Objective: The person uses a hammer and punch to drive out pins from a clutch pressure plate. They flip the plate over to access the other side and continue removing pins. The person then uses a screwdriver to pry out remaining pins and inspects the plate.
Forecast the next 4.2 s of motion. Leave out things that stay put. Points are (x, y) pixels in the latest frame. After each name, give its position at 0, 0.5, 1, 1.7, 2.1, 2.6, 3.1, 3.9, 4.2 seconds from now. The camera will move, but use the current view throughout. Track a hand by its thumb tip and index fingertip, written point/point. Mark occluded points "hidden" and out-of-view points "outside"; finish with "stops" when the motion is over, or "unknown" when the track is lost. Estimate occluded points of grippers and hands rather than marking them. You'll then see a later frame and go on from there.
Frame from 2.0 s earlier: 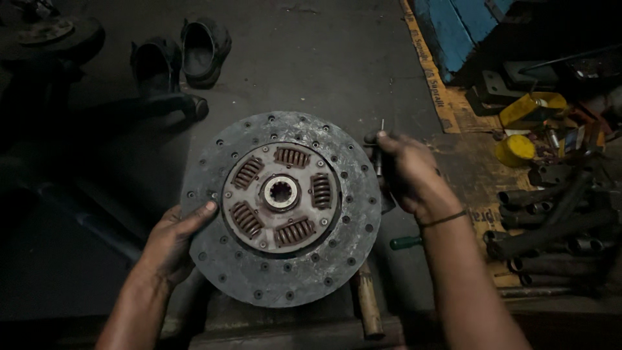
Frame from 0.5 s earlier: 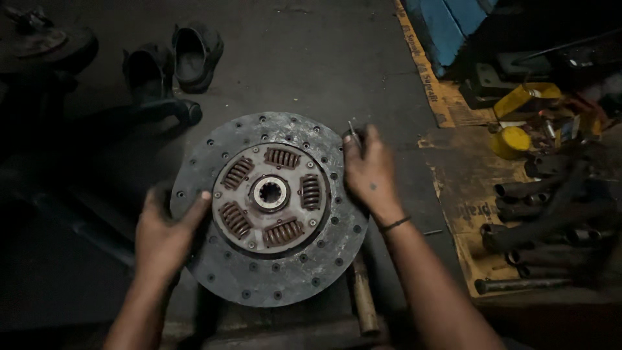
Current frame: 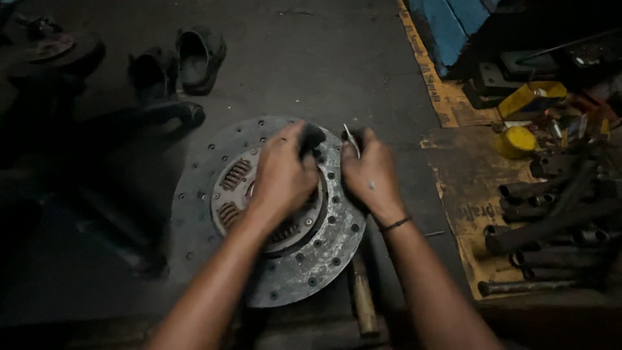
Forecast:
steel pin punch: (352, 142) (333, 152) (336, 140) (319, 132) (324, 134) (333, 135) (328, 135) (317, 130) (315, 127)
wooden-handled hammer: (362, 288) (362, 288) (362, 288) (374, 269) (463, 119) (425, 121) (453, 9) (449, 145) (433, 206)
left hand: (309, 155)/(308, 126) (309, 149)/(305, 123) (330, 155)/(324, 137) (325, 147)/(314, 120) (327, 146)/(315, 116) (326, 148)/(322, 122) (329, 146)/(323, 125) (333, 141)/(310, 112) (324, 140)/(307, 121)
right hand: (348, 142)/(357, 142) (344, 152)/(345, 119) (342, 145)/(345, 116) (343, 213)/(336, 216) (427, 102)/(459, 63) (377, 96)/(392, 74) (410, 16)/outside (408, 127)/(413, 86) (393, 182)/(407, 162)

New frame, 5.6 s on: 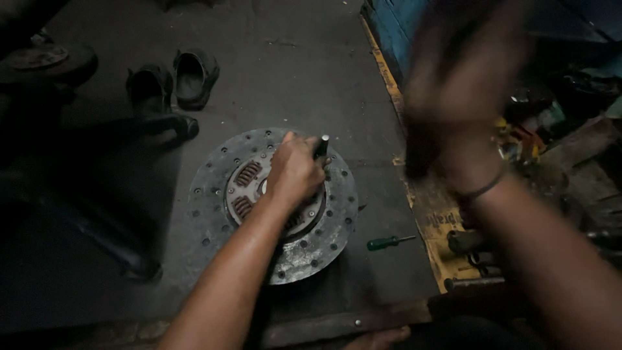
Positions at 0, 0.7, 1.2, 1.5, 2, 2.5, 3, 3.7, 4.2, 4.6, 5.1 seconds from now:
round clutch plate with springs: (273, 202) (273, 202) (273, 202) (273, 202) (273, 202) (273, 202) (273, 202) (273, 202) (264, 212) (230, 221) (209, 232)
wooden-handled hammer: (442, 73) (397, 152) (438, 48) (455, 106) (396, 152) (429, 43) (401, 216) (379, 255) (365, 254) (363, 267) (366, 270)
left hand: (322, 160)/(318, 145) (320, 160)/(319, 143) (323, 158)/(317, 145) (323, 156)/(317, 144) (323, 157)/(319, 146) (324, 159)/(318, 142) (314, 164)/(303, 145) (274, 138)/(277, 139) (187, 205)/(171, 219) (139, 210)/(139, 211) (125, 212)/(133, 218)
right hand: (430, 34)/(442, 17) (369, 102)/(371, 83) (443, 5)/outside (396, 108)/(387, 92) (365, 102)/(361, 68) (447, 0)/outside (372, 192)/(387, 168) (366, 212)/(365, 219) (353, 219)/(354, 220) (341, 259)/(351, 239) (341, 250)/(353, 240)

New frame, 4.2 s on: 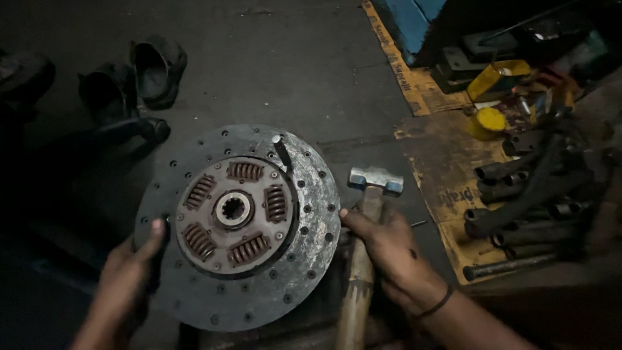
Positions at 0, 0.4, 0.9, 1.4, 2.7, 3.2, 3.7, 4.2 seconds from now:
round clutch plate with springs: (236, 222) (198, 238) (189, 245) (194, 242) (237, 219) (236, 219) (244, 213) (244, 205)
wooden-handled hammer: (363, 253) (360, 269) (366, 270) (324, 283) (369, 273) (367, 272) (405, 259) (399, 146)
left hand: (160, 218)/(151, 232) (107, 231)/(115, 229) (89, 238)/(108, 238) (89, 233)/(118, 230) (157, 210)/(170, 207) (155, 213)/(165, 220) (164, 201)/(182, 195) (173, 192)/(184, 180)
right hand: (344, 214)/(347, 214) (332, 265)/(346, 236) (334, 251)/(350, 235) (296, 264)/(298, 244) (347, 242)/(351, 232) (344, 243)/(344, 234) (360, 228)/(367, 224) (340, 137)/(358, 99)

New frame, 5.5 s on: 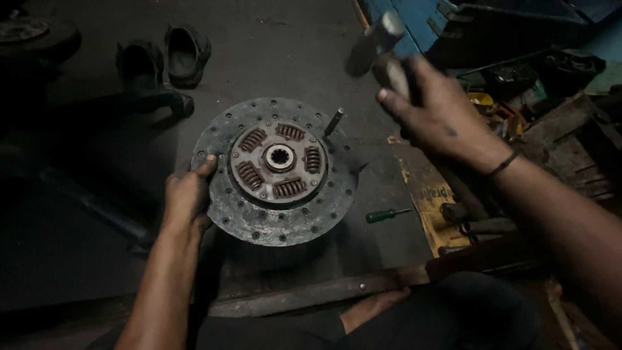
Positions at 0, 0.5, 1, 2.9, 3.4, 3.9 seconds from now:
wooden-handled hammer: (423, 117) (408, 135) (410, 148) hidden (438, 102) (416, 125)
left hand: (212, 157)/(216, 151) (215, 154)/(218, 150) (214, 159)/(212, 166) (213, 157)/(215, 162) (215, 156)/(212, 154) (214, 155)/(214, 162)
right hand: (382, 99)/(398, 71) (375, 123)/(388, 105) (370, 131)/(392, 116) (472, 38)/outside (410, 111)/(430, 78) (402, 125)/(404, 100)

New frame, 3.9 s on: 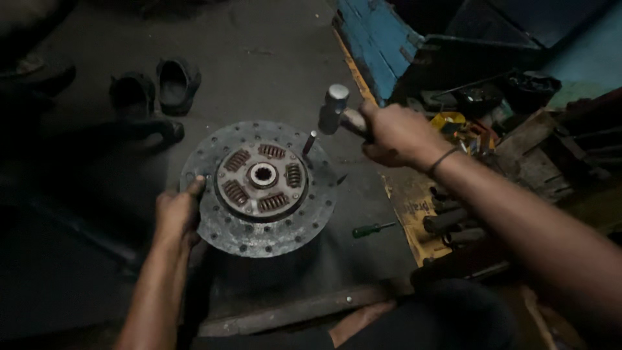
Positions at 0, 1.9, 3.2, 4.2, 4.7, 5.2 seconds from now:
wooden-handled hammer: (389, 141) (373, 166) (389, 112) (413, 86) (376, 157) (439, 67)
right hand: (376, 142)/(376, 119) (365, 142)/(376, 116) (369, 122)/(371, 107) (409, 103)/(399, 69) (365, 157)/(368, 139) (378, 90)/(404, 53)

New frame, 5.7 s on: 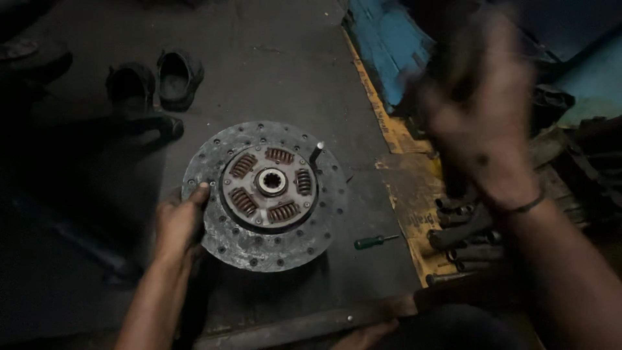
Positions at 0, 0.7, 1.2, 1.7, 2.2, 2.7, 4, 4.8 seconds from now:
round clutch plate with springs: (267, 192) (263, 194) (262, 191) (263, 191) (259, 194) (258, 197) (184, 274) (218, 259)
wooden-handled hammer: (457, 83) (492, 69) (399, 163) (375, 167) (349, 272) (337, 277) stops
left hand: (205, 182)/(206, 180) (201, 185)/(201, 187) (204, 184)/(200, 178) (202, 187)/(198, 187) (195, 191)/(196, 186) (197, 186)/(193, 187) (196, 223)/(218, 224) (150, 211)/(153, 229)
right hand: (411, 87)/(439, 48) (453, 83)/(491, 39) (382, 166)/(388, 135) (369, 169)/(375, 149) (333, 242)/(330, 250) (325, 214)/(330, 201) outside/(199, 347) (236, 306)/(249, 281)

